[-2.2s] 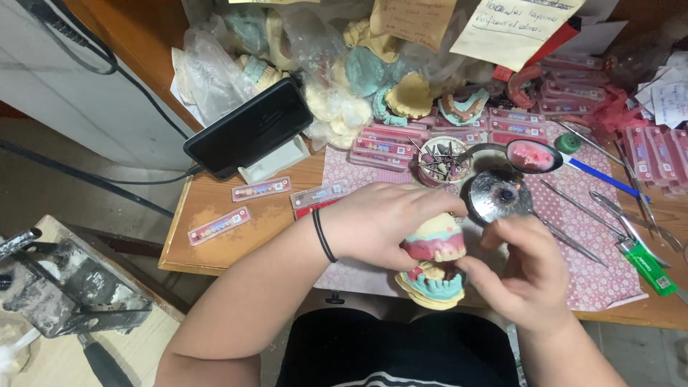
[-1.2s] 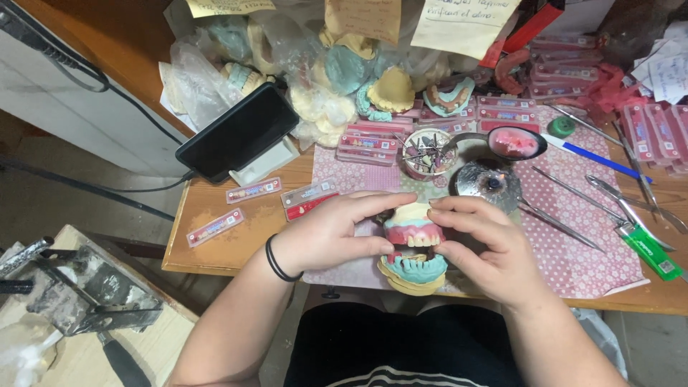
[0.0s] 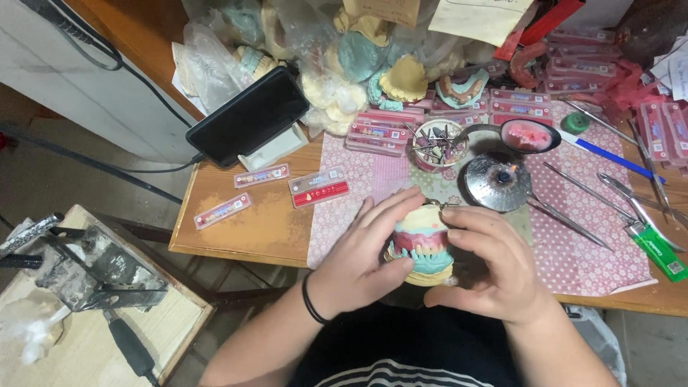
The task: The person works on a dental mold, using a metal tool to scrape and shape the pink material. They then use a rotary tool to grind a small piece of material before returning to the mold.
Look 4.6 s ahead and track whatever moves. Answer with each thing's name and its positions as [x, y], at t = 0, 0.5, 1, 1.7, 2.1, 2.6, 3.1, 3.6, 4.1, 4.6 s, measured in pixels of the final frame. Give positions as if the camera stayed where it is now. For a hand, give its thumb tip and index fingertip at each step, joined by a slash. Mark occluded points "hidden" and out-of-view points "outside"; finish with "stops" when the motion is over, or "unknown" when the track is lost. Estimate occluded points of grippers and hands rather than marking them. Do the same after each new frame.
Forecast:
left hand: [415, 259]/[422, 197] [420, 253]/[426, 202] [415, 250]/[424, 202] [415, 242]/[425, 203] [395, 242]/[411, 195] [400, 238]/[417, 201] [402, 246]/[422, 211] [397, 244]/[422, 209] [395, 226]/[420, 200] [397, 206]/[418, 185]
right hand: [426, 305]/[450, 233] [426, 304]/[450, 233] [427, 304]/[449, 236] [427, 305]/[449, 237] [435, 306]/[461, 217] [430, 298]/[442, 216] [431, 307]/[443, 225] [423, 298]/[443, 221] [426, 293]/[442, 218] [447, 252]/[448, 192]

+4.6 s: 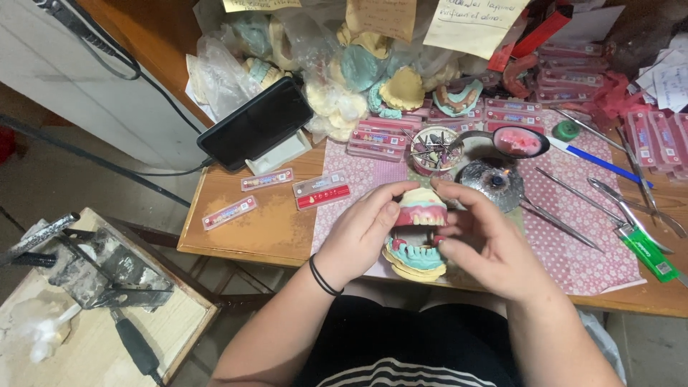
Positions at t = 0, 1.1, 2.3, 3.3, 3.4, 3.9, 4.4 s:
left hand: [394, 202]/[415, 184] [411, 219]/[414, 225] [409, 215]/[411, 220] [418, 304]/[413, 192] [424, 298]/[415, 197] [415, 289]/[417, 202] [386, 233]/[439, 203]
right hand: [442, 248]/[442, 191] [432, 227]/[433, 192] [433, 227]/[432, 192] [436, 263]/[429, 202] [427, 287]/[428, 202] [428, 284]/[449, 199] [552, 229]/[567, 222]

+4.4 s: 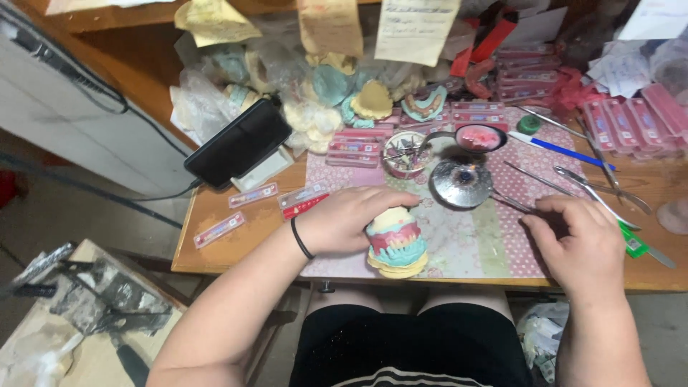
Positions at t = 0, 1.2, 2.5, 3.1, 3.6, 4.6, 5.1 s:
hinged dental mold with pink wax gums: [396, 242] [445, 225] [438, 230] stops
metal wax spatula: [527, 210] [537, 187] [552, 176] [529, 189] [509, 213] [549, 161] [522, 192]
left hand: [369, 234]/[414, 201] [437, 231]/[441, 178] [427, 229]/[430, 182] [423, 237]/[430, 187] [425, 234]/[430, 185] stops
right hand: [527, 217]/[540, 209] [543, 183]/[520, 176] [563, 171]/[543, 168] [550, 185]/[530, 185] [521, 216]/[505, 210] [564, 151]/[541, 153] [551, 188]/[526, 187]

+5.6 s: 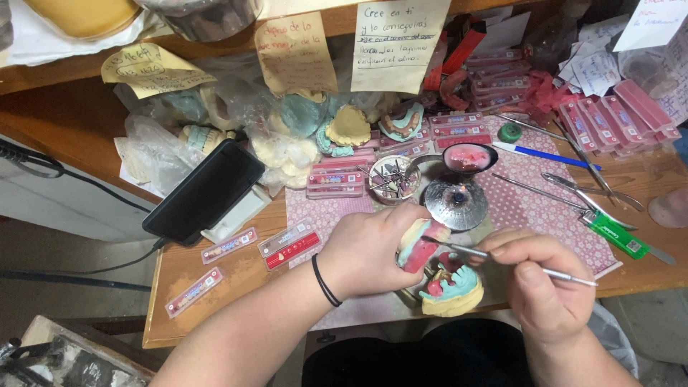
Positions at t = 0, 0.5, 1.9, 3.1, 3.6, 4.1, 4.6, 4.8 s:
metal wax spatula: [510, 261] [507, 271] [527, 238] [523, 266] [519, 257] [547, 259] [549, 192] [558, 190]
right hand: [523, 269]/[500, 255] [516, 278]/[492, 263] [545, 234]/[518, 235] [533, 270]/[511, 258] [529, 261]/[505, 248] [543, 257]/[519, 246] [553, 188]/[547, 185] [562, 178]/[543, 178]

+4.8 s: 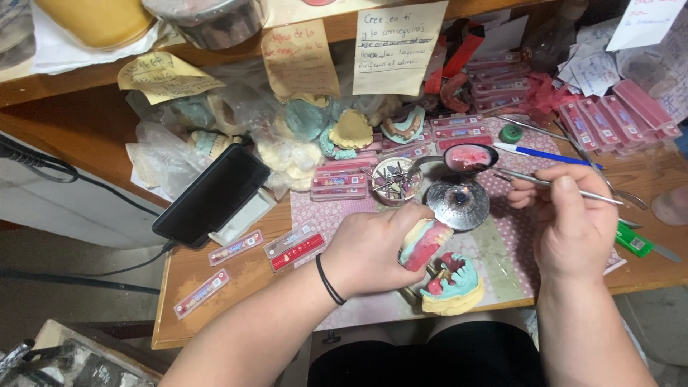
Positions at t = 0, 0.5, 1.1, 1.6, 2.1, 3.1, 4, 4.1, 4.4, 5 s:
metal wax spatula: [559, 187] [539, 180] [525, 251] [526, 258] [553, 245] [517, 258] [532, 257] [540, 254] [563, 195] [570, 212]
right hand: [562, 175]/[544, 176] [557, 172]/[538, 174] [542, 249]/[522, 243] [537, 261]/[523, 248] [558, 242]/[541, 235] [525, 262]/[506, 250] [545, 260]/[524, 248] [550, 252]/[525, 243] [567, 187]/[556, 183] [575, 209]/[551, 197]

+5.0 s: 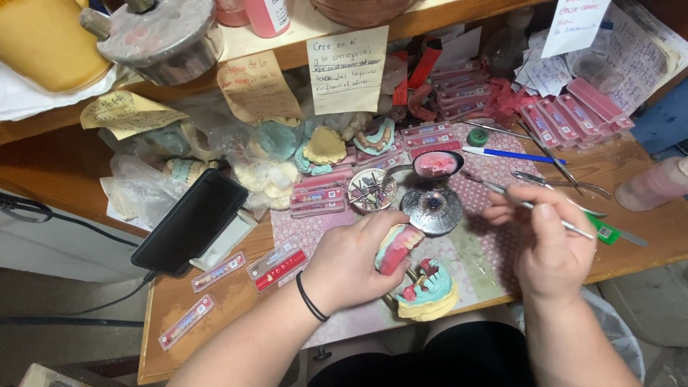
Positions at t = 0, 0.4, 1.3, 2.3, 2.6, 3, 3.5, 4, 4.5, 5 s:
metal wax spatula: [530, 206] [494, 216] [495, 260] [498, 207] [506, 222] [483, 264] [484, 263] [479, 263] [467, 258] [458, 264]
right hand: [534, 203]/[512, 193] [486, 210]/[474, 206] [474, 253]/[469, 251] [483, 204]/[478, 199] [488, 216]/[489, 210] [451, 258]/[468, 257] [449, 254]/[468, 256] [442, 254]/[459, 256] [445, 255]/[460, 255] [436, 263]/[453, 261]

